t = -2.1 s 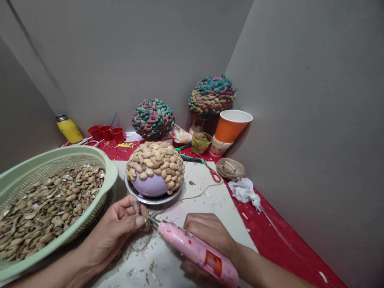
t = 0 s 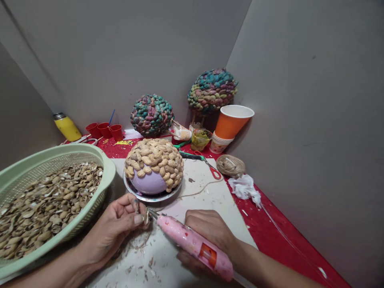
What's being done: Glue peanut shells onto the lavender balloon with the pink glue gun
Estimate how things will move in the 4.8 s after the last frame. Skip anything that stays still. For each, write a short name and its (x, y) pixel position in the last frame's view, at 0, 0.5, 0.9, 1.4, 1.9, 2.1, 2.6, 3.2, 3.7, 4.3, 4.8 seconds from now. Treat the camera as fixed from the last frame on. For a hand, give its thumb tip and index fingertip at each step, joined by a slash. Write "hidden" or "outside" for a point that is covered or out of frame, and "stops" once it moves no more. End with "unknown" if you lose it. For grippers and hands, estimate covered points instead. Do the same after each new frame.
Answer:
right hand: (177, 251)/(192, 247) (176, 252)/(193, 249) (176, 254)/(193, 249) (173, 260)/(191, 249) (173, 257)/(191, 247) (175, 258)/(191, 249) (175, 259)/(192, 249) (174, 256)/(192, 249) (174, 258)/(191, 249) stops

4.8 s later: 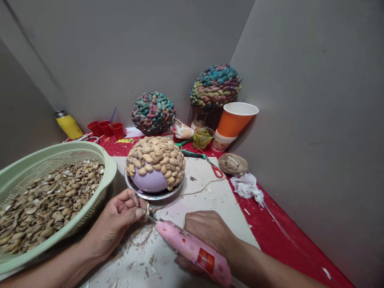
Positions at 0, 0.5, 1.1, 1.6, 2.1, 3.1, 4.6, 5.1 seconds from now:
pink glue gun: (193, 251) (193, 251) (194, 247) (198, 233) stops
peanut shell: (147, 209) (146, 208) (145, 208) (131, 214) (124, 202) (130, 181) (132, 183) (133, 184)
left hand: (146, 210)/(141, 207) (145, 209)/(140, 206) (144, 208)/(139, 207) (129, 215)/(121, 211) (126, 203)/(115, 203) (130, 183)/(132, 181) (129, 188)/(131, 179) (131, 188)/(132, 180)
right hand: (174, 258)/(191, 246) (173, 259)/(191, 246) (176, 253)/(195, 246) (185, 238)/(200, 236) unknown

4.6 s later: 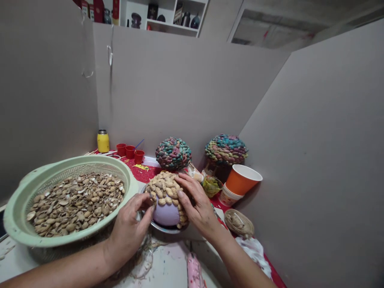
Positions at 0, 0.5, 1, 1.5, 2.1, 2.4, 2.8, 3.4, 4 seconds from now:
peanut shell: (154, 203) (155, 204) (153, 206) (155, 206) (158, 216) (159, 205) (160, 203) (164, 202) (159, 205)
left hand: (151, 207)/(154, 199) (152, 208)/(154, 201) (150, 210)/(153, 205) (154, 208)/(156, 204) (152, 224)/(160, 221) (154, 219)/(162, 214) (157, 212)/(165, 209) (157, 211)/(168, 207) (158, 213)/(159, 211)

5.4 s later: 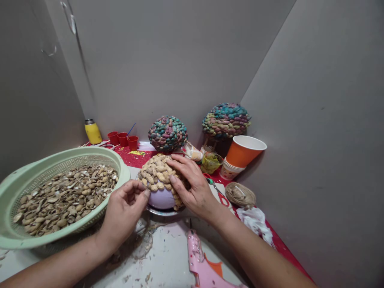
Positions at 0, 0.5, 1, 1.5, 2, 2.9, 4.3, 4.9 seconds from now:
shell-covered lavender balloon: (161, 182) (161, 182) (161, 182) (161, 182) (162, 183) (168, 188) stops
left hand: (151, 192)/(148, 194) (149, 188)/(144, 188) (149, 186)/(147, 187) (147, 189)/(146, 188) (145, 191)/(147, 190) (150, 178)/(152, 162) (153, 184)/(155, 169) (153, 185)/(155, 169)
right hand: (172, 176)/(166, 162) (172, 178)/(166, 166) (173, 177)/(167, 167) (174, 178)/(167, 166) (175, 176)/(169, 165) (182, 173)/(178, 158) (166, 199)/(161, 197) (172, 195)/(168, 196)

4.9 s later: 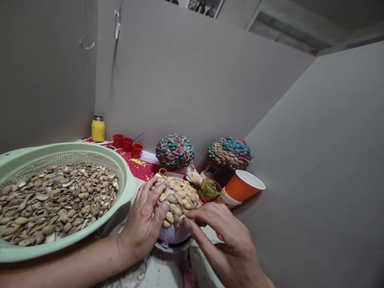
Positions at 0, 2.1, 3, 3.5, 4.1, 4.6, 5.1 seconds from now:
pink glue gun: (190, 278) (190, 278) (190, 278) (190, 278) (190, 278) (190, 278) outside
shell-covered lavender balloon: (175, 209) (169, 203) stops
left hand: (163, 202)/(166, 185) (190, 277)/(189, 233) (201, 266)/(188, 285) unknown
right hand: (190, 220)/(186, 221) (272, 252)/(259, 245) (208, 272)/(217, 283) (231, 229)/(229, 247) (231, 233)/(214, 220) outside outside/(206, 287)

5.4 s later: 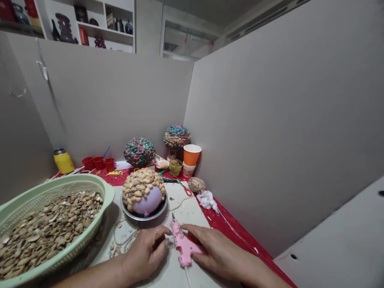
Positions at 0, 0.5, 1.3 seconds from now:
pink glue gun: (182, 244) (246, 199) (187, 166)
left hand: (167, 242)/(172, 241) (157, 233)/(166, 226) (149, 230)/(151, 225)
right hand: (199, 256)/(180, 233) (222, 204)/(214, 197) (174, 167)/(171, 172)

